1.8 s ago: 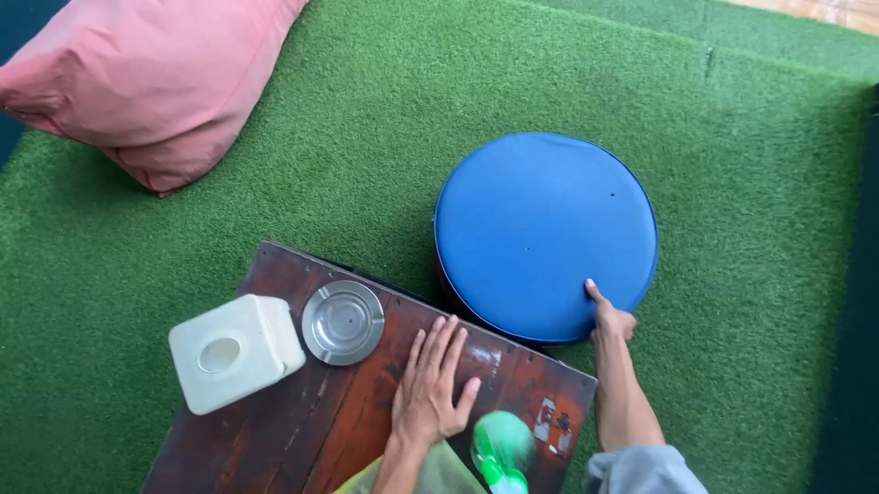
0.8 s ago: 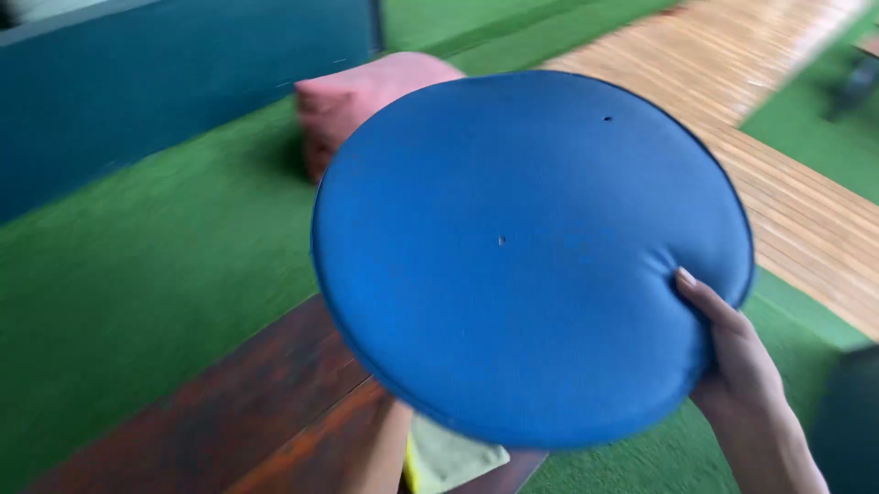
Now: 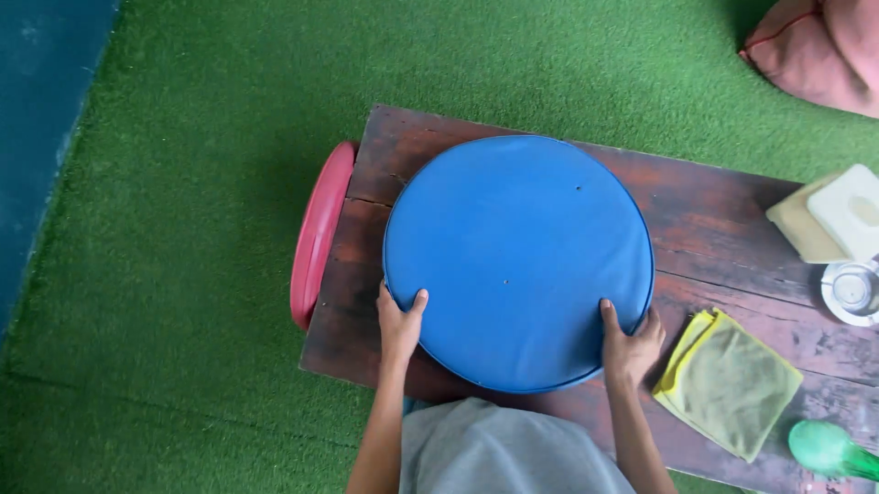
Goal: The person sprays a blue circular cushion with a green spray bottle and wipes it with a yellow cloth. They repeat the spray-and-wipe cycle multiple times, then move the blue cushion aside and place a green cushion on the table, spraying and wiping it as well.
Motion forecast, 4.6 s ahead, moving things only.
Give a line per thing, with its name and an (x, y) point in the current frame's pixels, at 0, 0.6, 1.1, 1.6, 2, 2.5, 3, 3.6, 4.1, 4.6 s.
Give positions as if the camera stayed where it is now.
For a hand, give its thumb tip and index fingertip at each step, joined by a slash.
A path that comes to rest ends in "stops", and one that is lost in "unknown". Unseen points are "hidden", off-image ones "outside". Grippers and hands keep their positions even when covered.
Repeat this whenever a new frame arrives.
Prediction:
blue round cushion: (518, 262) (519, 263) (522, 284) stops
green spray bottle: (838, 453) (838, 453) (838, 453) (811, 444) (610, 418) (632, 418) (652, 444) (663, 448) (639, 429) (653, 434)
left hand: (427, 287)/(386, 276) (509, 309)/(505, 261) (480, 302)/(474, 271) (484, 304)/(475, 269) (481, 304)/(474, 271) (482, 304)/(474, 271) (481, 304)/(473, 271) (466, 301)/(457, 270) (466, 302)/(456, 270) (471, 312)/(508, 327)
right hand: (599, 305)/(642, 306) (515, 300)/(530, 267) (688, 409)/(720, 430) (807, 423)/(845, 400) (592, 386)/(583, 360) (626, 381)/(611, 384) (645, 410)/(627, 407) (672, 406)/(648, 408) (641, 393)/(620, 382) (675, 385)/(644, 381)

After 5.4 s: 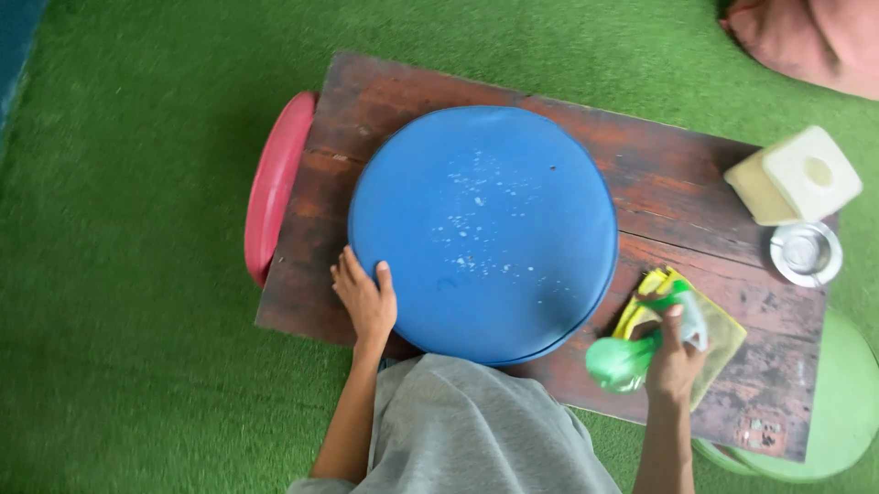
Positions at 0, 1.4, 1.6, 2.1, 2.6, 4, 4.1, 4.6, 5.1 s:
blue round cushion: (483, 233) (480, 236) (480, 242) (481, 237) (482, 223) (478, 222) (477, 225) (475, 216) (476, 225)
green spray bottle: (643, 349) (802, 388) stops
yellow cloth: (700, 333) (664, 340) (734, 329) (589, 260) (504, 309) (515, 143) (552, 166) (507, 297) (490, 169)
left hand: (378, 264)/(344, 250) (368, 251)/(344, 246) (374, 249)/(350, 239) (370, 250)/(343, 235) (362, 253)/(345, 237) stops
right hand: (681, 305)/(657, 298) (685, 354)/(696, 361) (722, 331)/(748, 326) (565, 246)/(590, 211) (450, 326)/(467, 276) (474, 134)/(491, 104) (513, 153)/(534, 125) (464, 300)/(476, 261) (446, 173)/(457, 138)

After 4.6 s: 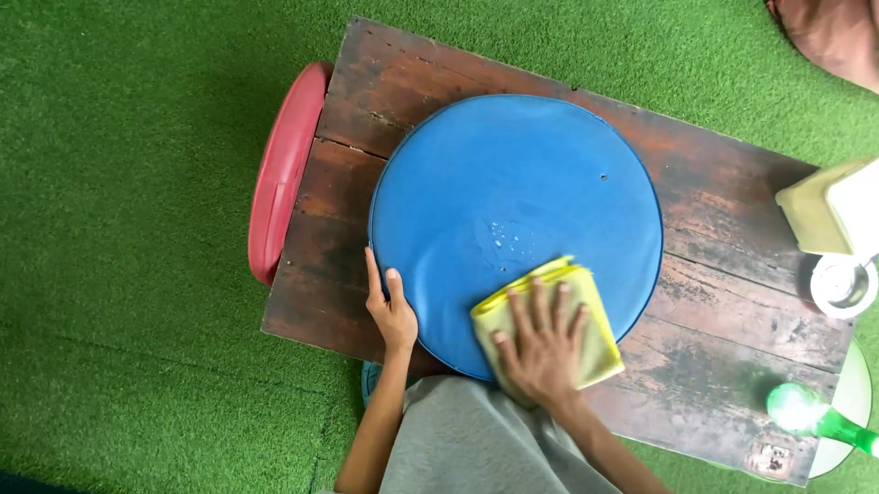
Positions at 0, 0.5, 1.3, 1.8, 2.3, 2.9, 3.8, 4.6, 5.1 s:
yellow cloth: (547, 331) (540, 186) (451, 225) (625, 194) (486, 314) (601, 180) (448, 197) (521, 346) (568, 160)
left hand: (386, 269)/(362, 245) (387, 275)/(366, 250) (391, 277)/(375, 254) (391, 276)/(373, 252) (388, 274)/(376, 250) (391, 274)/(373, 250) (399, 277)/(386, 254) (393, 271)/(378, 247) (394, 271)/(379, 246)
right hand: (496, 326)/(510, 283) (485, 184)/(500, 143) (404, 237)/(397, 190) (587, 179)/(599, 147) (437, 321)/(427, 288) (563, 174)/(572, 143) (409, 197)/(399, 167) (481, 349)/(479, 308) (539, 142)/(542, 116)

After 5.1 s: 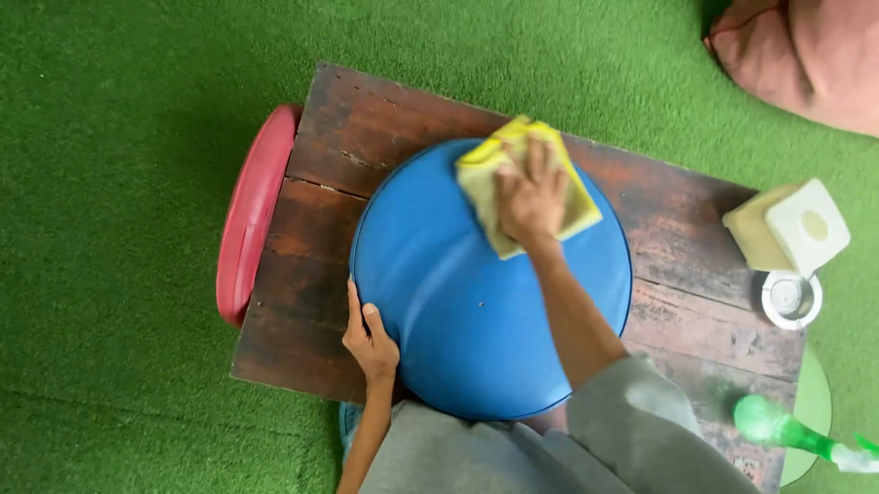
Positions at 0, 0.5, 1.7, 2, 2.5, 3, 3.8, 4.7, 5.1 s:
blue round cushion: (490, 279) (493, 277) (497, 292) (499, 296) (495, 293) (524, 317) (481, 282) (550, 287) (474, 291)
yellow cloth: (527, 187) (516, 368) (622, 283) (582, 358) (461, 386) (434, 397) (704, 444) stops
left hand: (362, 305)/(347, 280) (364, 305)/(349, 281) (364, 310)/(346, 284) (365, 310)/(350, 285) (365, 307)/(346, 279) (412, 359)/(356, 327) (368, 261)/(341, 240) (357, 213)/(366, 186) (383, 251)/(349, 218)
right hand: (498, 172)/(500, 147) (481, 373)/(486, 332) (609, 265)/(611, 233) (548, 350)/(553, 313) (441, 362)/(409, 330) (464, 392)/(404, 331) (612, 416)/(603, 425) (668, 349)/(632, 321) (573, 423)/(562, 447)

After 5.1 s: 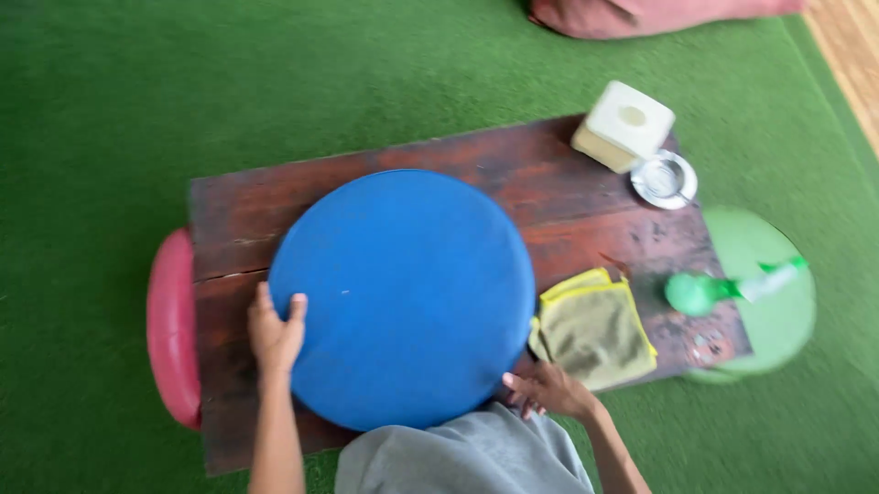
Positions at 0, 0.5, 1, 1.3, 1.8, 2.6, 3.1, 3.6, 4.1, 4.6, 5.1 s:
blue round cushion: (401, 299) (364, 293) stops
yellow cloth: (593, 329) (593, 329) (599, 330) (602, 329) (593, 328) (550, 253) (371, 288) (380, 339) (390, 339) (388, 341) (375, 340)
left hand: (298, 298)/(262, 286) (269, 281)/(234, 276) (552, 312)/(537, 280) (540, 310)/(558, 302) (533, 309)/(544, 302) (474, 229)/(489, 219) (263, 305)/(254, 289) (306, 392)/(296, 387) (302, 311)/(295, 312) (290, 323)/(282, 322) (345, 306)/(342, 288)
right hand: (509, 368)/(518, 396) (603, 355)/(654, 367) (588, 371)/(630, 385) (572, 380)/(602, 391) (569, 377)/(615, 379) (627, 343)/(625, 335) (524, 275)/(512, 270) (503, 345)/(496, 340) (491, 276)/(504, 269) (493, 273)/(503, 268) (441, 335)/(462, 349)

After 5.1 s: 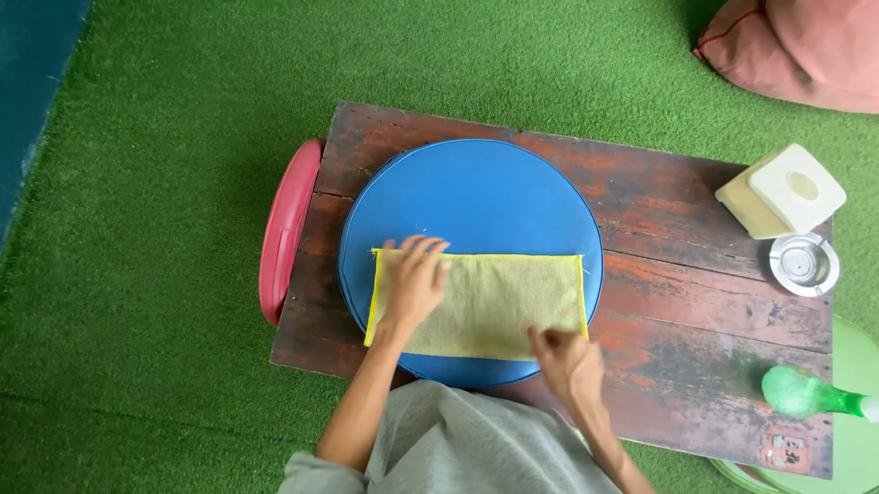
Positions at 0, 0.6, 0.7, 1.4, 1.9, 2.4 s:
yellow cloth: (479, 305) (497, 268) (510, 237) (487, 305) (486, 306) (482, 311)
left hand: (443, 264)/(446, 247) (494, 227)/(477, 235) (498, 190)/(484, 206) (446, 336)/(447, 348) (442, 289)/(425, 288) (445, 294)/(446, 293)
right hand: (526, 326)/(537, 347) (544, 309)/(535, 306) (579, 271)/(570, 262) (539, 334)/(538, 342) (516, 266)/(527, 266) (514, 307)/(504, 310)

